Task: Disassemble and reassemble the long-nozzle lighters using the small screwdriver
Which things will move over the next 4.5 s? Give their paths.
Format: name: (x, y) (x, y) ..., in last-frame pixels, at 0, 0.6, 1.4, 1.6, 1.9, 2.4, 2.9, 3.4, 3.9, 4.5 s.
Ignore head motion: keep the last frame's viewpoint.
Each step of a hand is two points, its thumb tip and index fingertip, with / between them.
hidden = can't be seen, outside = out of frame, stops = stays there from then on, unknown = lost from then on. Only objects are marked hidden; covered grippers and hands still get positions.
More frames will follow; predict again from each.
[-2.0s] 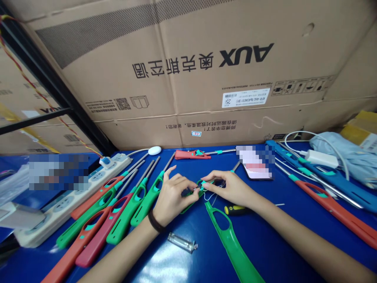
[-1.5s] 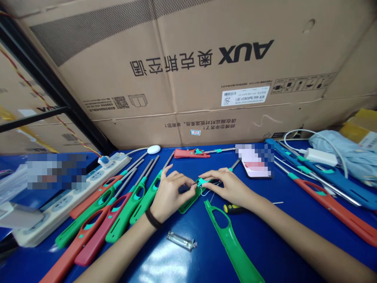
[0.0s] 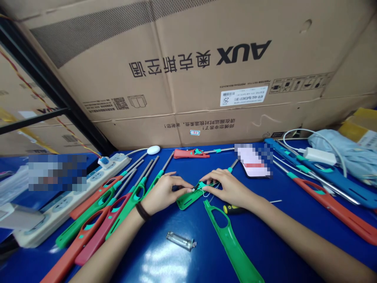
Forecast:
left hand: (191, 190)/(196, 190) (196, 191)/(197, 191) (197, 197)/(202, 195) (198, 198)/(201, 193) (201, 201)/(200, 191) (194, 194)/(203, 183) (195, 194)/(203, 185) (199, 199)/(202, 181) (199, 198)/(201, 185) (202, 201)/(204, 187)
right hand: (203, 189)/(200, 184) (204, 189)/(201, 185) (209, 183)/(205, 182) (212, 183)/(211, 183) (212, 183)/(212, 184) (213, 188)/(207, 188) (215, 186)/(208, 186) (209, 199)/(209, 197) (211, 200)/(210, 200) (210, 193)/(208, 193)

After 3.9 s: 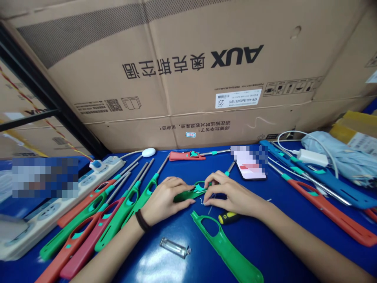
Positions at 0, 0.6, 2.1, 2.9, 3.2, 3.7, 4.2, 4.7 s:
left hand: (194, 202)/(196, 188) (197, 205)/(200, 190) (197, 205)/(199, 190) (197, 205)/(200, 190) (197, 205)/(200, 189) (197, 204)/(201, 190) (200, 200)/(200, 199) (198, 199)/(197, 200)
right hand: (207, 204)/(206, 204) (205, 197)/(204, 196) (205, 195)/(205, 194) (208, 193)/(207, 194) (209, 194)/(208, 195) (206, 195)/(206, 196) stops

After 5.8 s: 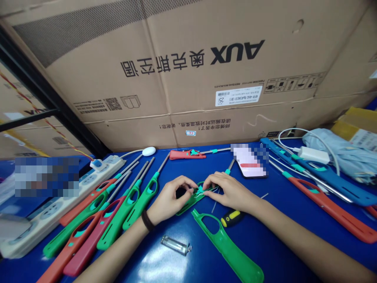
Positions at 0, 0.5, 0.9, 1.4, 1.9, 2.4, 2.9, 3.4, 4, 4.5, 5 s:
left hand: (194, 191)/(197, 189) (202, 194)/(200, 189) (199, 195)/(201, 190) (195, 191)/(198, 187) (200, 192)/(203, 184) (199, 192)/(204, 185) (198, 192)/(204, 185) (198, 193)/(205, 186) (197, 193)/(205, 187) (196, 193)/(205, 186) (191, 191)/(203, 181)
right hand: (206, 193)/(206, 192) (206, 194)/(206, 193) (205, 194)/(206, 193) (217, 192)/(215, 189) (212, 192)/(211, 189) (212, 191)/(211, 194) (212, 190)/(211, 192) (211, 189)/(210, 191) (211, 189)/(210, 190) (214, 189)/(211, 192) (220, 183)/(211, 183)

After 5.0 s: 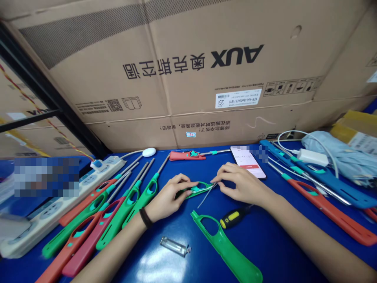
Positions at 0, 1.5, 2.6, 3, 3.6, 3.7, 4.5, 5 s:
clear lighter fuel tank: (176, 246) (179, 200) (184, 193) stops
left hand: (191, 192)/(202, 183) (187, 207)/(183, 203) (192, 197)/(192, 192) (192, 197)/(192, 192) (193, 197)/(192, 192) (193, 197)/(192, 192) (196, 198)/(196, 194) (196, 198)/(197, 194)
right hand: (220, 184)/(211, 184) (203, 201)/(204, 201) (205, 190)/(205, 190) (205, 190)/(205, 190) (204, 191)/(205, 190) stops

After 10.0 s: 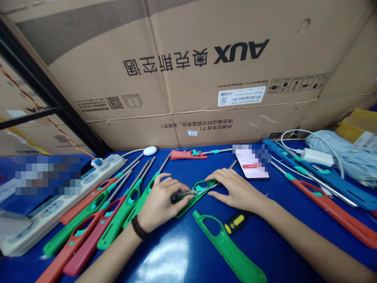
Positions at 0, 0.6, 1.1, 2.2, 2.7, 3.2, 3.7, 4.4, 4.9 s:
left hand: (191, 196)/(191, 193) (186, 195)/(190, 192) (187, 195)/(192, 190) (186, 192)/(192, 185) (188, 201)/(189, 195) (184, 199)/(183, 200) (182, 199)/(182, 197) (176, 199)/(179, 196) (174, 202)/(177, 198)

